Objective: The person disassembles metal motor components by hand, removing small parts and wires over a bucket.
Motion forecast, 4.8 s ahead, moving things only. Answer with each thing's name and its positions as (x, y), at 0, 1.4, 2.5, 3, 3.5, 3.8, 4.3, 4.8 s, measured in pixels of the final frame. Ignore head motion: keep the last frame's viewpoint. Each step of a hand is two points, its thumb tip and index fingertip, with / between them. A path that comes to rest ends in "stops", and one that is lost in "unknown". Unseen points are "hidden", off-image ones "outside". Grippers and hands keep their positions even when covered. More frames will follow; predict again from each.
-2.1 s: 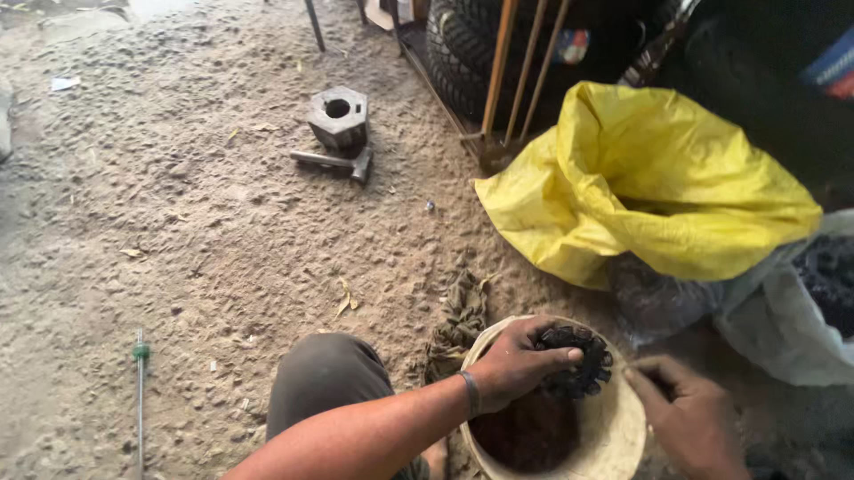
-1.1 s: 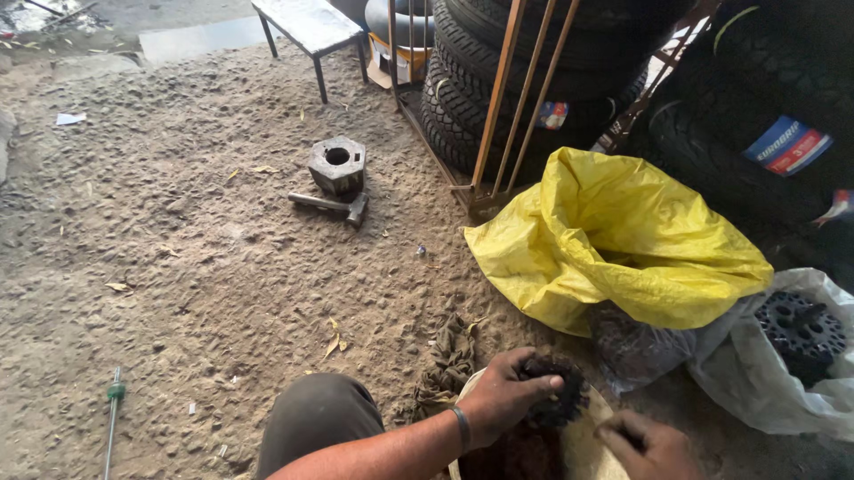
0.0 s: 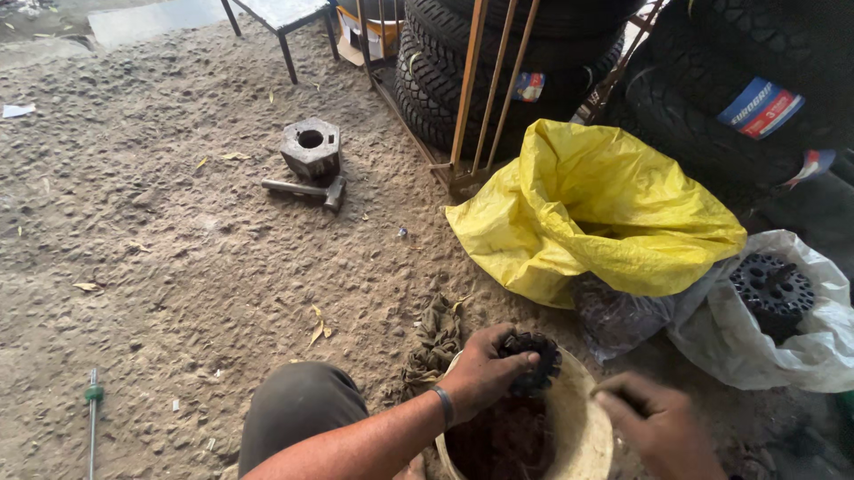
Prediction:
right hand: (597, 396)/(595, 398) (581, 392)/(585, 386) (584, 399)/(581, 390) (606, 377)/(602, 377) (565, 400)/(569, 387) (577, 396)/(577, 390) (584, 408)/(585, 403) (588, 392)/(586, 385)

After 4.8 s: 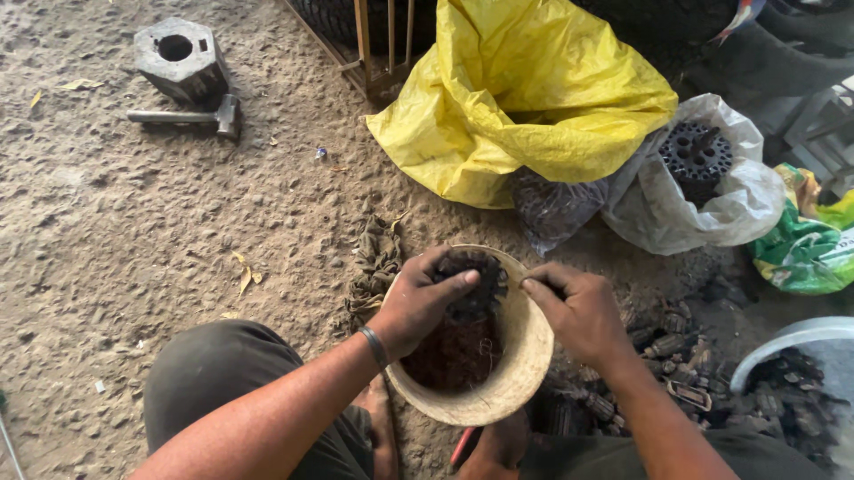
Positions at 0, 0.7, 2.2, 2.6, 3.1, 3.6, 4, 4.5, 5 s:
black motor stator with wire coils: (471, 284) (471, 278) (464, 272) (462, 272) (469, 281) (469, 282) (469, 279) (456, 274) (468, 284)
left hand: (474, 276)/(476, 263) (475, 272)/(479, 261) (467, 258)/(468, 255) (465, 260)/(462, 254) (472, 272)/(473, 261) (476, 275)/(476, 263) (478, 271)/(478, 264) (463, 264)/(460, 263) (471, 276)/(472, 264)
right hand: (528, 289)/(526, 282) (569, 273)/(568, 268) (513, 304)/(515, 285) (527, 310)/(534, 307) (521, 304)/(518, 280) (523, 295)/(522, 286) (513, 304)/(513, 299) (516, 318)/(517, 312) (522, 306)/(515, 267)

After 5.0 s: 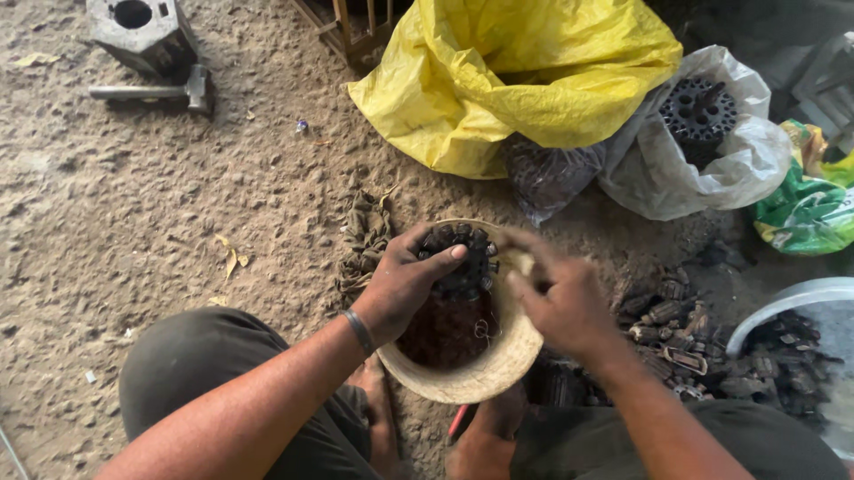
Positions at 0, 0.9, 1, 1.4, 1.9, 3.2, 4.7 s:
black motor stator with wire coils: (458, 260) (466, 253) (448, 242) (459, 258) (454, 255) (465, 263) (455, 255)
left hand: (460, 252)/(463, 239) (468, 247)/(469, 234) (460, 234)/(456, 225) (463, 245)/(466, 237) (456, 243)/(459, 233) (470, 258)/(473, 246) (457, 243)/(458, 237)
right hand: (515, 282)/(508, 241) (509, 283)/(511, 279) (525, 284)/(526, 282) (521, 275)/(523, 237) (504, 281)/(503, 277) (523, 261)/(521, 260) (510, 298)/(510, 290)

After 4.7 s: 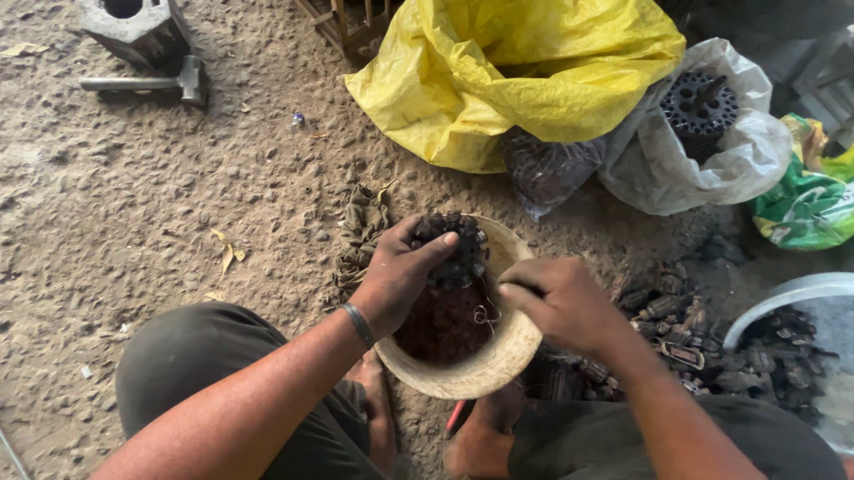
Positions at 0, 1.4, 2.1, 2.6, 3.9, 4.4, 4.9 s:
left hand: (453, 237)/(454, 230) (460, 247)/(457, 234) (465, 257)/(463, 238) (453, 238)/(454, 225) stops
right hand: (507, 291)/(507, 283) (527, 257)/(529, 256) (521, 263)/(519, 224) (509, 266)/(500, 254) (515, 275)/(510, 242) (536, 262)/(536, 262) (561, 263)/(555, 223)

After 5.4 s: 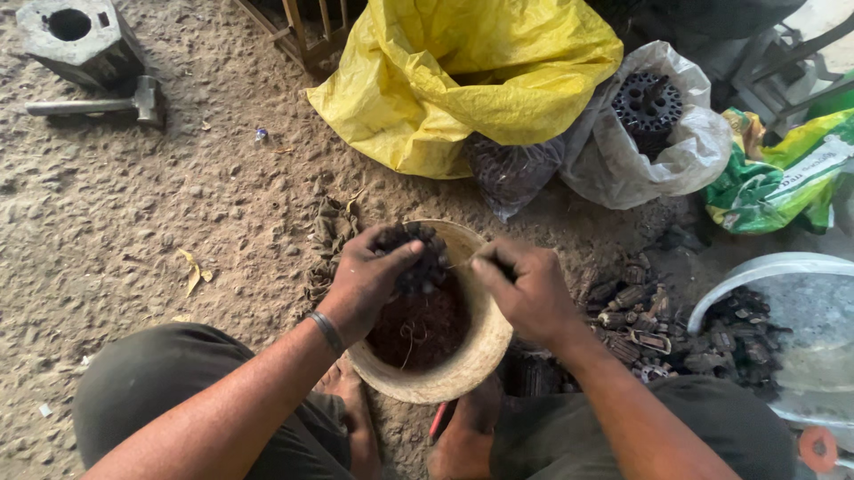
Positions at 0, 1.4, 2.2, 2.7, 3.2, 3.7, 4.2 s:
black motor stator with wire coils: (411, 257) (417, 261) (419, 261) (420, 263) (420, 268) (407, 260) (419, 273)
left hand: (418, 246)/(415, 237) (425, 249)/(419, 238) (430, 248)/(427, 240) (427, 253)/(425, 238) (429, 259)/(423, 244) (417, 248)/(417, 235) (433, 264)/(434, 248)
right hand: (479, 269)/(477, 268) (491, 279)/(486, 286) (484, 274)/(484, 269) (512, 259)/(513, 244) (479, 275)/(472, 271) (500, 277)/(498, 267) (474, 273)/(473, 269)

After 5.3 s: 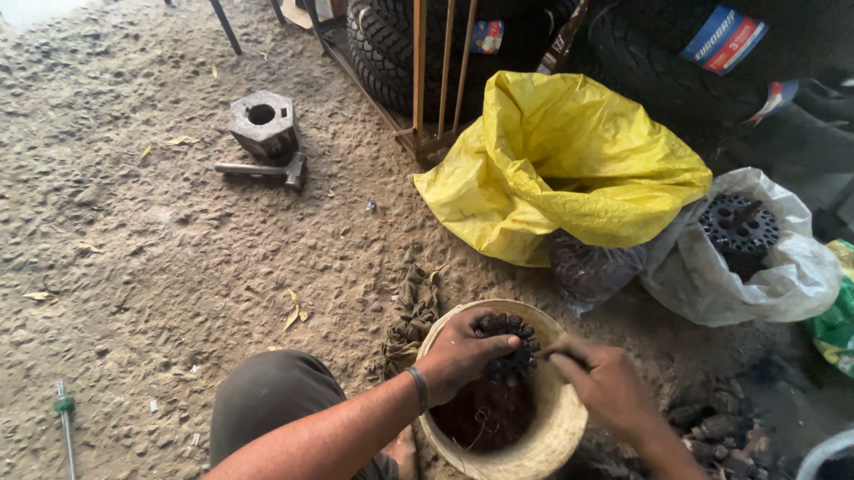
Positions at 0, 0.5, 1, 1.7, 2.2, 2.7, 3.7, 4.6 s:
black motor stator with wire coils: (504, 347) (496, 338) (504, 346) (492, 330) (503, 344) (494, 337) stops
left hand: (517, 340)/(514, 321) (511, 329)/(509, 316) (516, 336)/(517, 321) (503, 321)/(499, 310) (512, 335)/(509, 322) stops
right hand: (552, 365)/(550, 353) (568, 364)/(566, 361) (548, 374)/(544, 343) (555, 376)/(552, 377) (545, 360)/(545, 345) (556, 370)/(549, 372) (565, 355)/(558, 356) (561, 351)/(561, 347)

